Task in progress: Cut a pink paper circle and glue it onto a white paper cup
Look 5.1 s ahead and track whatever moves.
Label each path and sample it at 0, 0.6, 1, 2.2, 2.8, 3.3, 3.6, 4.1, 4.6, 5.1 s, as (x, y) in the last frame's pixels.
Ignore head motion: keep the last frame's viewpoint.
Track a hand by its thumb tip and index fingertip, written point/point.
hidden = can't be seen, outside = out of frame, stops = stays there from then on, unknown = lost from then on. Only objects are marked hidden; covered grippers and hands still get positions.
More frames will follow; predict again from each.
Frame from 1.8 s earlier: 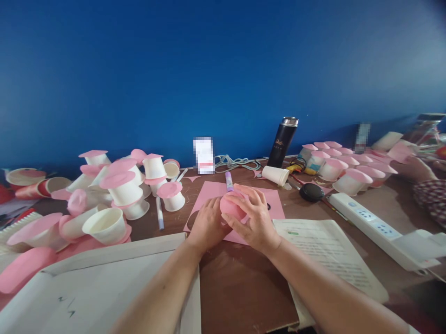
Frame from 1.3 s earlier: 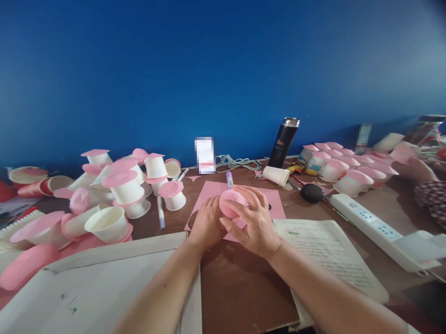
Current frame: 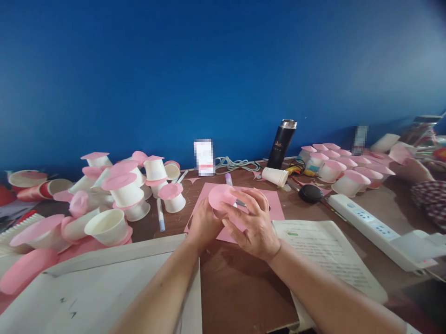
right hand: (227, 219)/(220, 206) (229, 217)/(223, 199) (231, 216)/(227, 195) (230, 217)/(232, 189) (229, 217)/(230, 191) (226, 219)/(222, 198) (225, 220)/(220, 201) (222, 224)/(216, 210) (224, 228)/(215, 215) (227, 219)/(220, 204)

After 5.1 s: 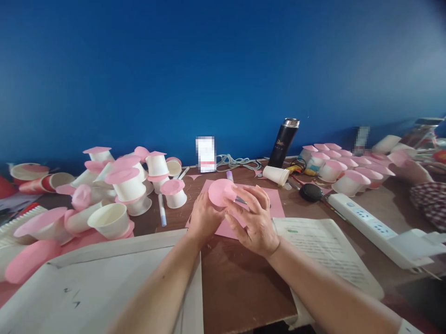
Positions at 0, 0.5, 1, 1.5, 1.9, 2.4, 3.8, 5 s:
white paper cup with pink lid: (222, 197) (221, 196) (222, 196) (214, 192) (213, 191) (214, 192) (220, 189) (208, 185)
left hand: (225, 204)/(219, 190) (229, 203)/(217, 188) (228, 204)/(217, 189) (227, 199)/(212, 187) (225, 199)/(210, 187) (225, 199)/(209, 186) (232, 201)/(220, 190) (216, 196)/(203, 190)
right hand: (229, 214)/(223, 200) (233, 210)/(231, 187) (235, 207)/(240, 182) (233, 206)/(240, 184) (229, 211)/(230, 191) (228, 212)/(227, 196) (234, 200)/(232, 203) (232, 202)/(228, 201)

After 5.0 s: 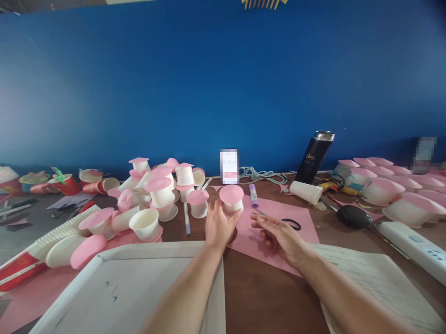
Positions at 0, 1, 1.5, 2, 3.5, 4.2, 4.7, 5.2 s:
white paper cup with pink lid: (232, 199) (222, 199) (213, 186) stops
plain white paper cup: (303, 191) (303, 191) (303, 191) (303, 191) (303, 190) (296, 189) (290, 190) (274, 194)
left hand: (240, 210)/(226, 203) (231, 213)/(231, 213) (228, 212)/(227, 205) (231, 218)/(234, 224) (228, 218)/(226, 219) stops
right hand: (257, 219)/(252, 217) (256, 222)/(252, 222) (256, 222)/(251, 223) (273, 210)/(268, 211) (304, 198)/(305, 190) (300, 198)/(299, 195) (308, 193)/(312, 196) unknown

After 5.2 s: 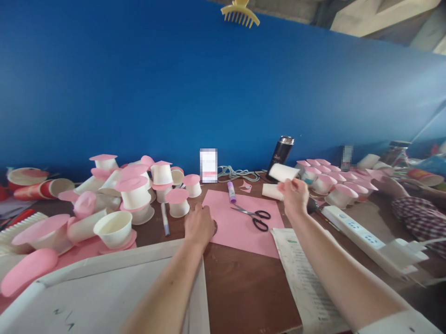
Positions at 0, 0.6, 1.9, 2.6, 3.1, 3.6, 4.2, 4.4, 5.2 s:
plain white paper cup: (249, 189) (225, 196) (223, 217) (228, 212) (228, 212) (228, 212) (228, 212) (228, 212) (215, 203)
white marker pen: (165, 219) (165, 219) (154, 200) (212, 190) (245, 197) (248, 196) (263, 185) (256, 191) (247, 199)
lavender pen cap: (167, 230) (167, 230) hidden hidden (232, 210) (233, 208) (252, 245) (246, 255) (245, 264)
left hand: (209, 214)/(207, 215) (224, 209)/(213, 190) (162, 210)/(153, 210) (214, 200)/(211, 200) (226, 204)/(229, 208) (232, 210)/(228, 217) (255, 241)/(239, 245) (257, 266)/(240, 259) (223, 208)/(212, 195)

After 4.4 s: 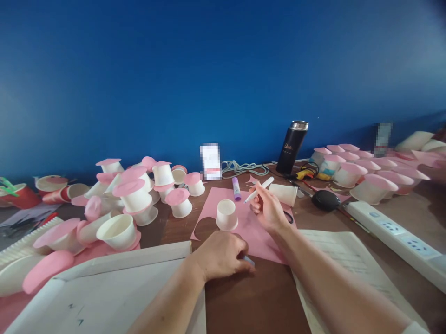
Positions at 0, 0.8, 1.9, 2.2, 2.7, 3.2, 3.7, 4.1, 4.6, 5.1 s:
plain white paper cup: (226, 214) (216, 203) (198, 197) (198, 197) (207, 200) (219, 213) (221, 216) (221, 219) stops
white marker pen: (259, 189) (250, 198) (240, 229) (233, 226) (249, 237) (254, 195) (252, 203) (257, 201) (250, 202) (238, 220)
lavender pen cap: (249, 262) (249, 274) stops
pink paper sheet: (245, 221) (245, 221) (240, 220) (238, 220) (248, 228) stops
left hand: (261, 276)/(242, 266) (223, 209)/(211, 195) (209, 200)/(188, 187) (209, 200)/(188, 187) (214, 207)/(200, 187) (222, 220)/(216, 198) (225, 226)/(220, 202) (226, 222)/(219, 199) (225, 217)/(224, 205) (226, 219)/(223, 206)
right hand: (256, 183)/(251, 191) (247, 190)/(249, 200) (233, 237)/(228, 223) (225, 235)/(223, 220) (244, 248)/(233, 232) (245, 192)/(239, 181) (241, 201)/(236, 196) (242, 199)/(237, 203) (239, 203)/(240, 213) (228, 225)/(230, 231)

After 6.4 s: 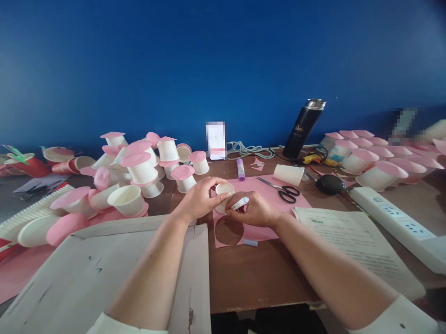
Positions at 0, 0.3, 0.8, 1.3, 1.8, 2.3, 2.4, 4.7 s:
white marker pen: (238, 205) (241, 204) (246, 197) (250, 190) (248, 187) (245, 182) (245, 181) hidden
right hand: (230, 211)/(229, 214) (234, 210)/(231, 212) (239, 202)/(240, 206) (242, 197)/(242, 200) (239, 190)/(242, 197) (234, 186)/(235, 190) (233, 186)/(237, 191) (206, 178)/(206, 177)

